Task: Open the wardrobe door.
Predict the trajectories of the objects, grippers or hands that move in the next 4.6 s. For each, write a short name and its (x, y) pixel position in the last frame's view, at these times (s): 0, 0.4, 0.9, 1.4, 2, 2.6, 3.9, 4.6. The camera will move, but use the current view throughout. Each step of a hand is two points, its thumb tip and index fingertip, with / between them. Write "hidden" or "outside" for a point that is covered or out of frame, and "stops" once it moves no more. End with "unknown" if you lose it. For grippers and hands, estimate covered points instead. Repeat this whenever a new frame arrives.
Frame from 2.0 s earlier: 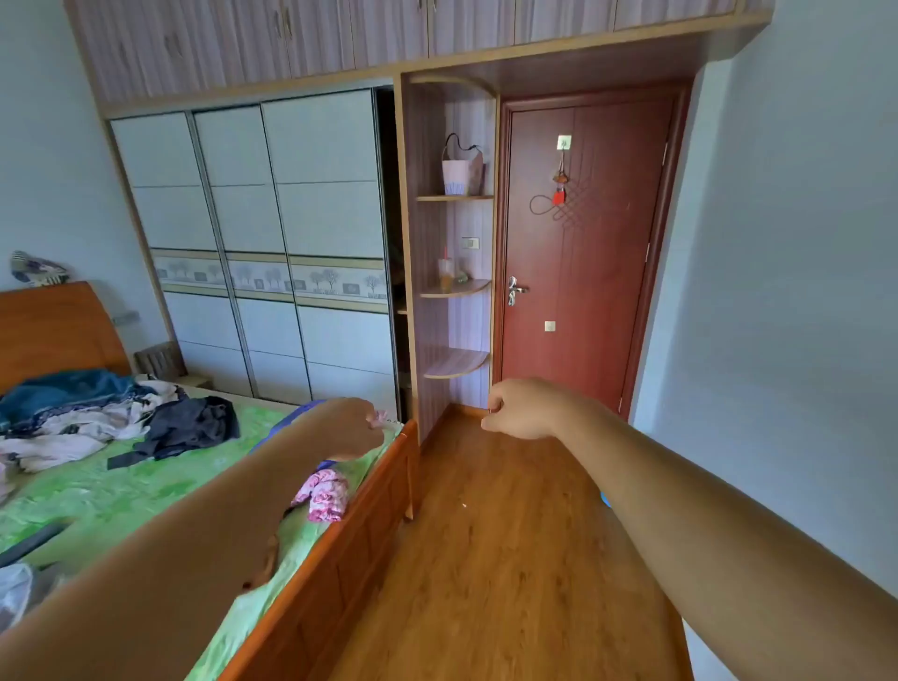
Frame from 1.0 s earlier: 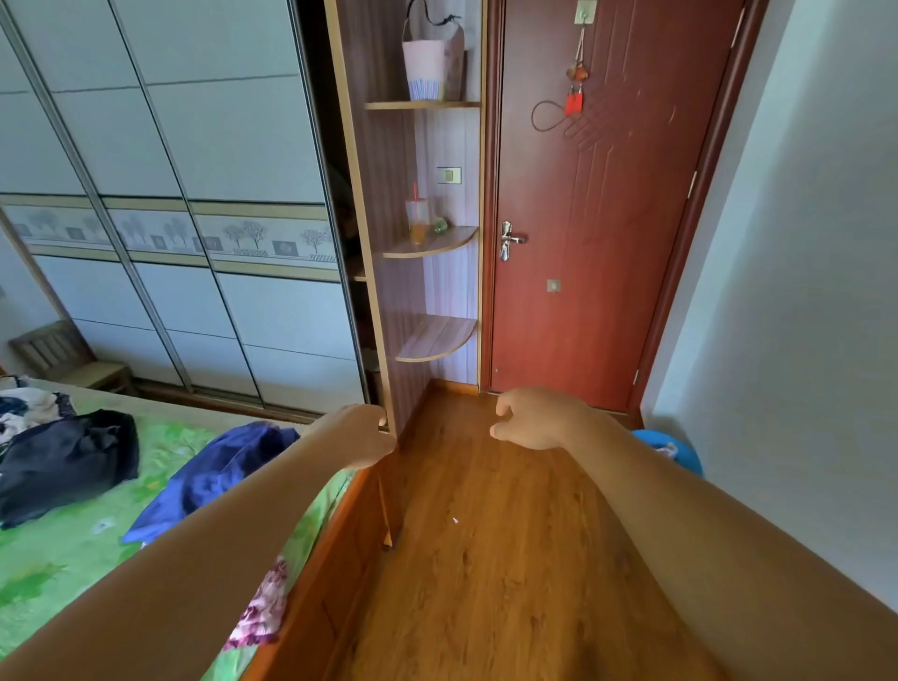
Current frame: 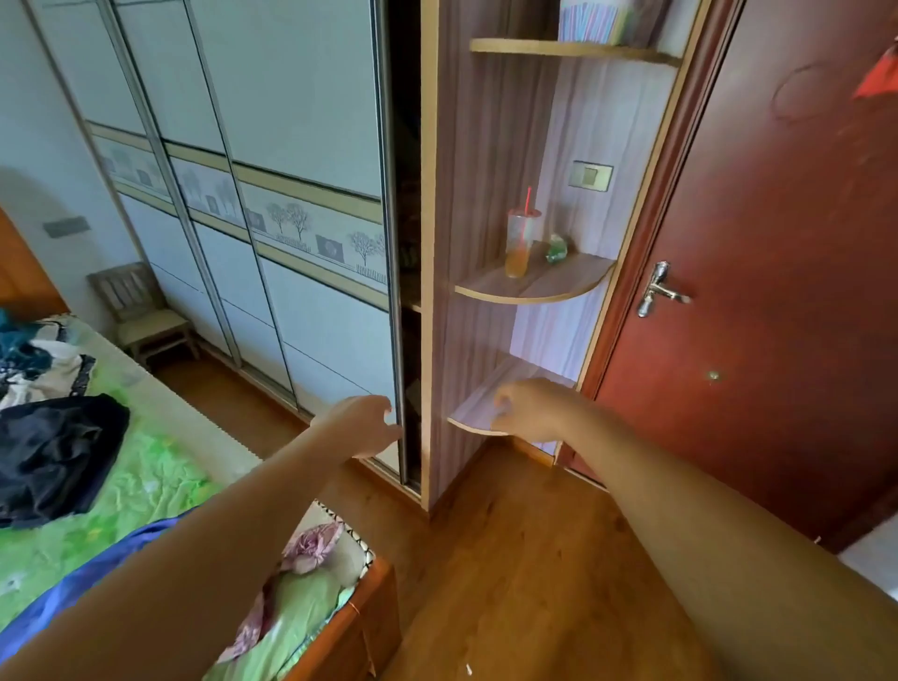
white sliding wardrobe door with tree-pattern band: (300, 161) (300, 161) (300, 161) (300, 161) (300, 161) (300, 161) (300, 161) (296, 128)
left hand: (401, 421)/(391, 402) (350, 357)/(341, 351) (295, 322)/(275, 329) (250, 298)/(228, 304) (195, 247)/(186, 247) (261, 244)/(263, 242) (287, 181)/(299, 176) (361, 97)/(376, 79)
right hand: (493, 419)/(496, 403) (416, 341)/(419, 335) (345, 294)/(343, 294) (296, 277)/(298, 280) (237, 236)/(239, 238) (287, 245)/(301, 248) (307, 177)/(331, 169) (376, 152)/(400, 156)

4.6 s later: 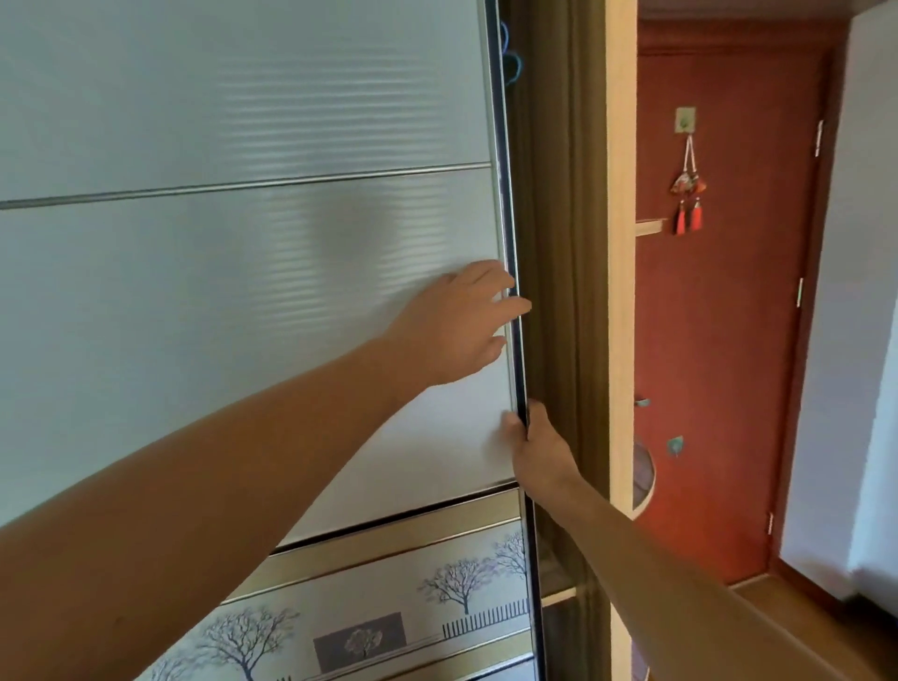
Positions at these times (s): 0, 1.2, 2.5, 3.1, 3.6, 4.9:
white sliding wardrobe door with tree-pattern band: (281, 449) outside outside outside outside hidden
left hand: (495, 337)/(517, 302) (264, 380)/(253, 362) outside outside (189, 466)/(169, 471) (473, 543)/(472, 516)
right hand: (511, 411)/(523, 400) (252, 487)/(282, 464) outside/(58, 524) outside/(56, 511) (266, 487)/(276, 477) (495, 547)/(522, 540)

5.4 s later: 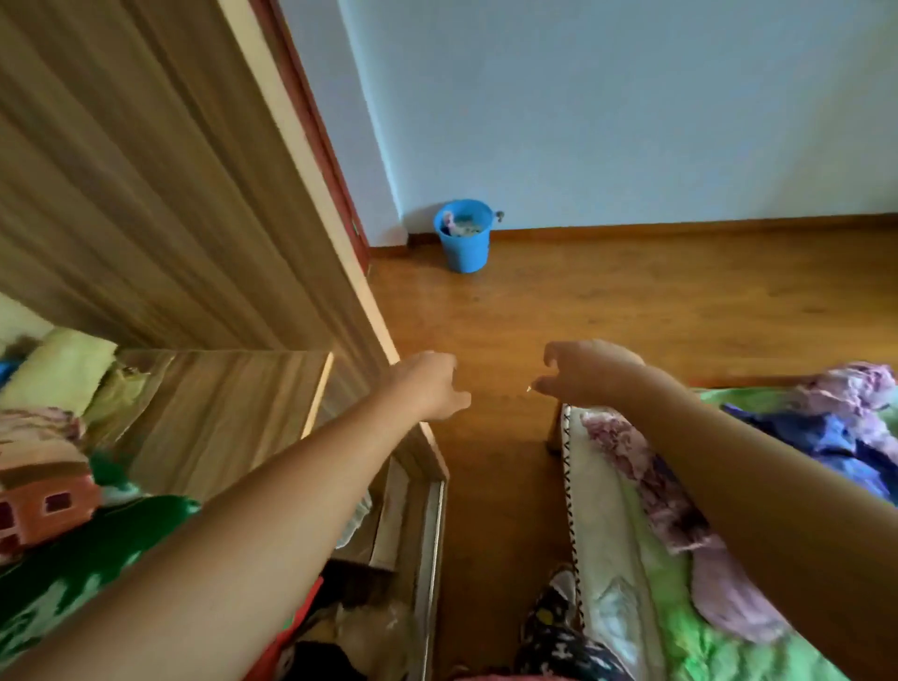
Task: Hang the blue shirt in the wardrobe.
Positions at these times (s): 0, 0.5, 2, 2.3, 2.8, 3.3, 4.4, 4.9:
blue short-sleeved shirt: (821, 447) (821, 447) (831, 478) (852, 458) outside outside outside outside
left hand: (471, 390)/(453, 362) (698, 415)/(688, 393) (743, 426)/(754, 438) (836, 404)/(848, 415) outside outside outside outside
right hand: (528, 383)/(546, 369) (798, 444)/(814, 447) (788, 500)/(783, 492) (878, 498)/(871, 502) outside outside unknown

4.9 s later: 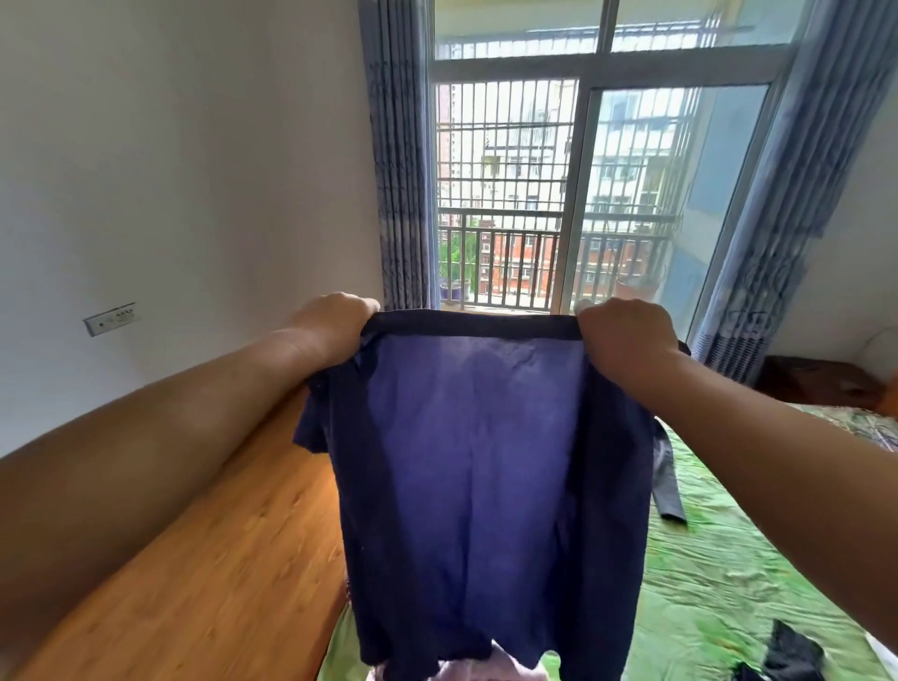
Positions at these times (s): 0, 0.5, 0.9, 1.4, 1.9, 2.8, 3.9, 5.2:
blue short-sleeved shirt: (480, 484) (425, 485) (325, 562) outside outside hidden hidden hidden
left hand: (353, 328)/(361, 331) (314, 356)/(296, 363) (130, 505)/(121, 522) outside unknown
right hand: (614, 330)/(599, 326) (503, 343)/(513, 339) (376, 413)/(374, 414) outside outside unknown

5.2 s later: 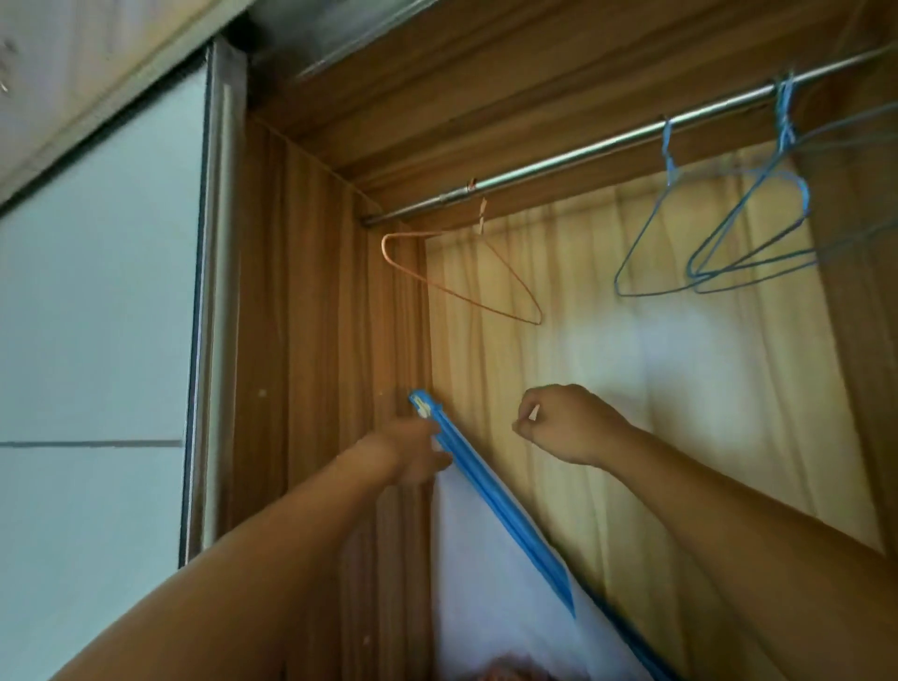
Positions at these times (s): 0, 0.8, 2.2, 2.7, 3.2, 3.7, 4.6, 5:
orange wire hanger: (467, 270) (484, 255) (475, 667) outside outside outside (583, 629) (541, 509)
left hand: (448, 454)/(436, 446) (414, 221)/(426, 220) (517, 631)/(512, 636) (493, 627)/(495, 636) (525, 636)/(535, 642) (533, 629)/(545, 641) (431, 589)/(436, 596) (463, 548)/(479, 515)
right hand: (517, 424)/(523, 428) (560, 353)/(565, 362) (543, 646)/(529, 648) outside (578, 590)/(566, 586) (587, 619)/(589, 621) (648, 593)/(642, 583) (597, 498)/(592, 503)

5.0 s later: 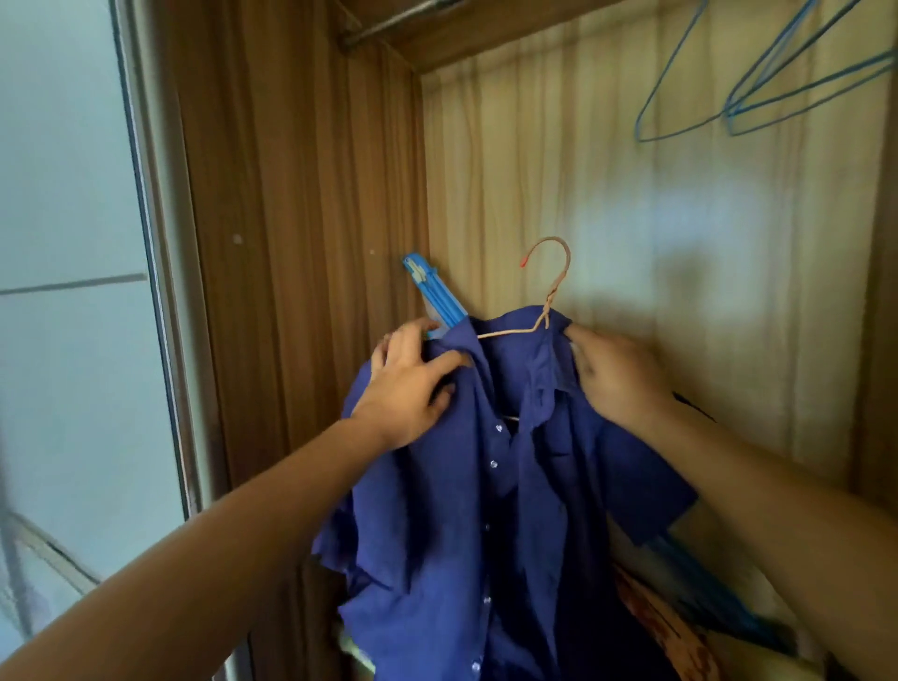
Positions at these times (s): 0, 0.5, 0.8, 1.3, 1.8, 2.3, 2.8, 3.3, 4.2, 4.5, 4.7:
blue short-sleeved shirt: (491, 534) (483, 469) (491, 434) (488, 363) (450, 264) (441, 227) (415, 232) (404, 250) (418, 260) (422, 312) (422, 312)
orange wire hanger: (526, 365) (515, 343) (507, 306) (495, 254) (484, 157) (475, 114) (418, 103) (408, 119) (414, 131) stops
left hand: (444, 391)/(462, 363) (430, 328)/(454, 311) (417, 301)/(454, 282) (437, 241)/(472, 209) (414, 136)/(443, 108) (423, 87)/(445, 62) (366, 66)/(381, 48) (409, 133)/(378, 89) (418, 205)/(425, 191) (399, 312)/(390, 326) (394, 393)/(389, 400)
right hand: (579, 350)/(573, 355) (572, 332)/(564, 329) (571, 285)/(579, 299) (553, 261)/(560, 261) (546, 175)/(547, 176) (530, 131)/(529, 130) (476, 108)/(477, 109) (425, 147)/(444, 167) (441, 196)/(449, 202) (440, 301)/(453, 305) (434, 382)/(448, 381)

